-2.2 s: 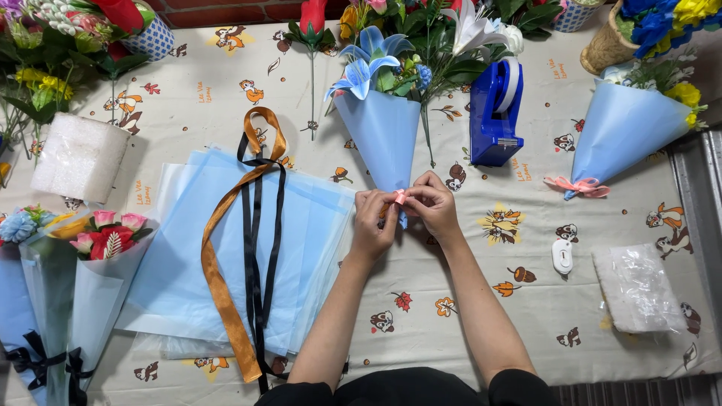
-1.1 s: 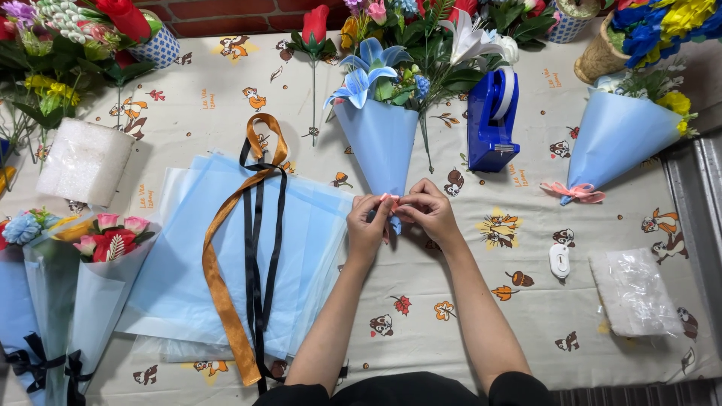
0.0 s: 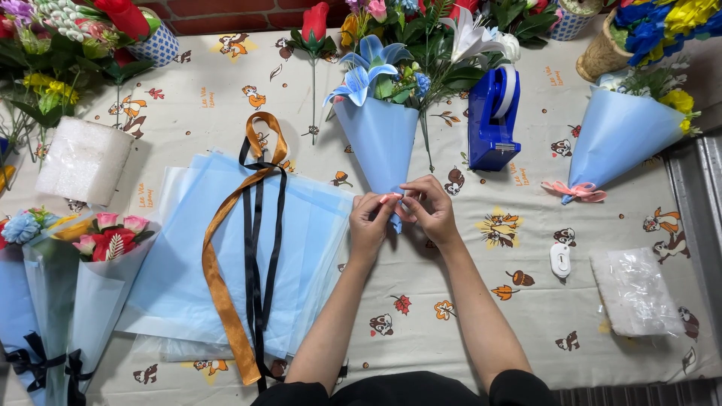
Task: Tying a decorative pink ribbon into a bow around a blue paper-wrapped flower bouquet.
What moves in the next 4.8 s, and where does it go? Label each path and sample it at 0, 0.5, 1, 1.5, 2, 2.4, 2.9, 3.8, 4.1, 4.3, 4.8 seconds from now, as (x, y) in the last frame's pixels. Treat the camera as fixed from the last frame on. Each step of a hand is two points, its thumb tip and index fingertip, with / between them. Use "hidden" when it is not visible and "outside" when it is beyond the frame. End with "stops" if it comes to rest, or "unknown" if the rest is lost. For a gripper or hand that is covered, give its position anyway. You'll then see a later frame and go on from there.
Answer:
left hand: (398, 198)/(400, 197) (394, 198)/(399, 193) (396, 200)/(399, 197) (396, 199)/(399, 194) (394, 199)/(397, 193) (392, 199)/(396, 193) (395, 205)/(399, 198) (393, 200)/(384, 204) (393, 202)/(385, 206) stops
right hand: (401, 198)/(399, 186) (395, 204)/(400, 180) (399, 199)/(395, 194) (393, 210)/(399, 189) (396, 205)/(406, 194) (401, 198)/(395, 191) (402, 199)/(401, 201) (399, 213)/(394, 211) (397, 209)/(395, 204) (396, 209)/(391, 195) (396, 203)/(393, 199)

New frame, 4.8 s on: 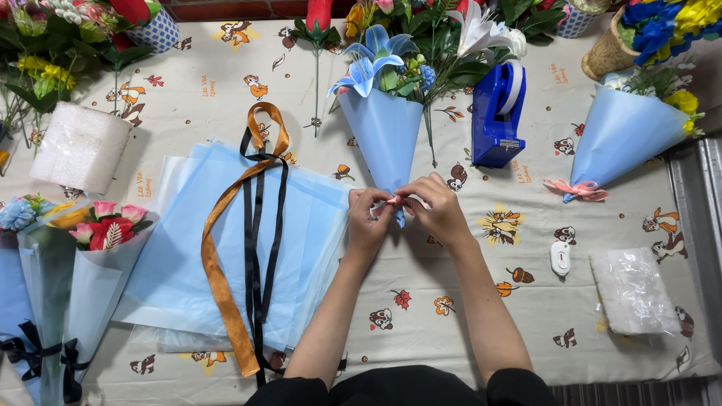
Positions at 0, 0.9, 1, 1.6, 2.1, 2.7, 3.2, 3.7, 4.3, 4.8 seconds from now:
left hand: (398, 201)/(391, 203) (394, 195)/(388, 200) (390, 194)/(384, 199) (404, 201)/(393, 206) (402, 199)/(393, 207) (395, 197)/(386, 206) (399, 203)/(387, 213) (401, 206)/(391, 210) (396, 202)/(393, 205) (401, 219)/(400, 215)
right hand: (399, 197)/(396, 194) (397, 194)/(394, 195) (397, 194)/(393, 192) (403, 199)/(403, 199) (405, 199)/(403, 200) (401, 196)/(402, 192) (405, 192)/(409, 192) (409, 188)/(413, 188) (408, 189)/(411, 189) (406, 192)/(408, 192)

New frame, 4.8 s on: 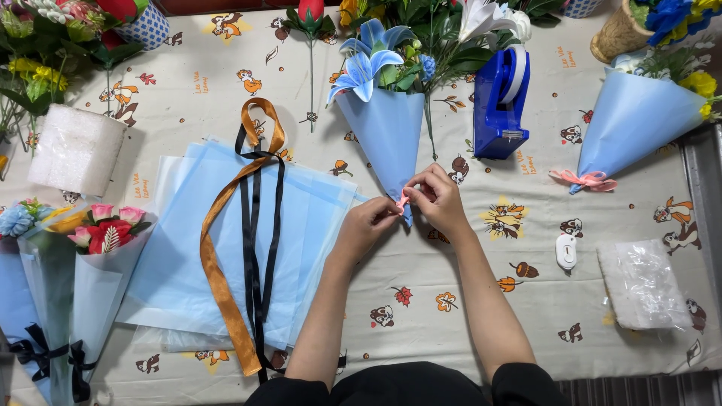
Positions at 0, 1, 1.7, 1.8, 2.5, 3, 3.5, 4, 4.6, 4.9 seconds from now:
left hand: (400, 216)/(399, 211) (398, 224)/(392, 226) (396, 204)/(392, 200) (404, 212)/(400, 205) (412, 218)/(405, 235) (409, 216)/(401, 218) (407, 216)/(399, 214) stops
right hand: (405, 188)/(407, 187) (417, 179)/(414, 184) (424, 179)/(415, 180) (427, 177)/(418, 182) (429, 177)/(420, 184) (440, 166)/(436, 171) (402, 192)/(414, 190) (408, 190)/(413, 178) (400, 194)/(412, 192) (402, 192)/(410, 190)

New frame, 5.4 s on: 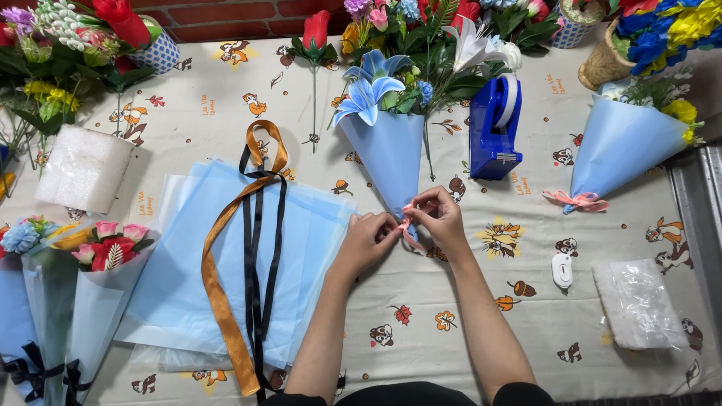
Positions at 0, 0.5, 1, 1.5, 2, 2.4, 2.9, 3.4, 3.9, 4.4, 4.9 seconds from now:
right hand: (402, 212)/(416, 200) (406, 208)/(417, 202) (404, 211)/(416, 202) (403, 214)/(407, 210) (403, 216)/(407, 205) (406, 210)/(410, 202) (410, 207)/(412, 201) (404, 218)/(410, 214) (410, 210)/(412, 216) (408, 218)/(410, 218) (418, 205)/(414, 210)

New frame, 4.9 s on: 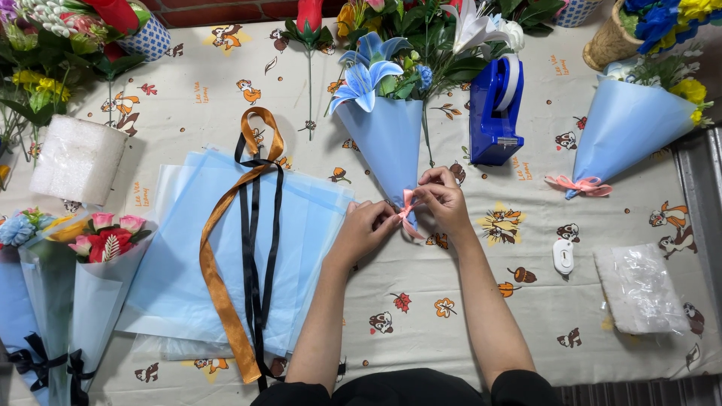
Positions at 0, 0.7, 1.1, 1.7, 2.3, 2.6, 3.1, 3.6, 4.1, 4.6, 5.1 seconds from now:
right hand: (416, 191)/(412, 196) (443, 175)/(428, 192) (425, 181)/(423, 198) (401, 213)/(413, 219) (402, 238)/(412, 227) (411, 236)/(420, 233) (417, 236)/(425, 234) (428, 239)/(430, 232) (418, 212)/(418, 207) (441, 211)/(442, 205) (457, 201)/(456, 191)

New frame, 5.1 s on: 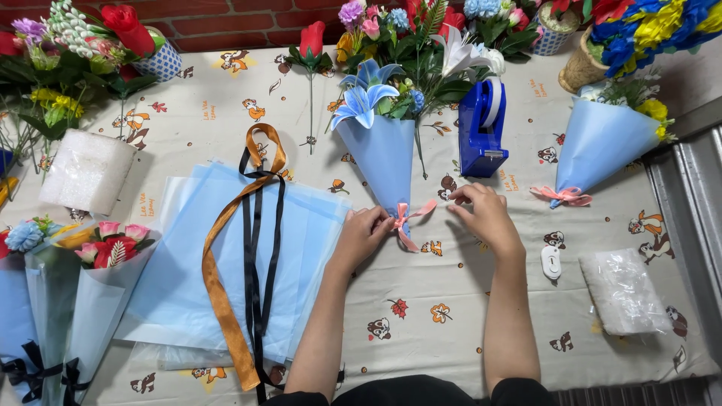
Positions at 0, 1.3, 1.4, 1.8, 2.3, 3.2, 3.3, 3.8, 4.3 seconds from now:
blue paper-wrapped bouquet of blue lilies: (379, 139) (384, 149) (386, 143) (389, 164) (391, 157) (396, 165) (390, 165) (388, 154) (388, 154)
pink ribbon: (402, 221) (403, 231) (404, 232) (404, 234) (406, 239) (408, 251) (404, 250) (400, 240) (400, 240)
left hand: (394, 220)/(387, 226) (397, 180)/(396, 186) (401, 162)/(399, 165) (396, 131)/(399, 117) (399, 128)/(397, 118) (384, 116)/(380, 124) (354, 125)/(354, 138) (333, 172)/(345, 181) (331, 171)/(342, 181)
right hand: (450, 210)/(449, 201) (399, 239)/(404, 234) (400, 239)/(405, 235) (399, 240)/(402, 236) (398, 250)/(404, 243) (401, 263)/(409, 260) (400, 257)/(407, 255) (431, 190)/(428, 198) (431, 110)/(424, 118)

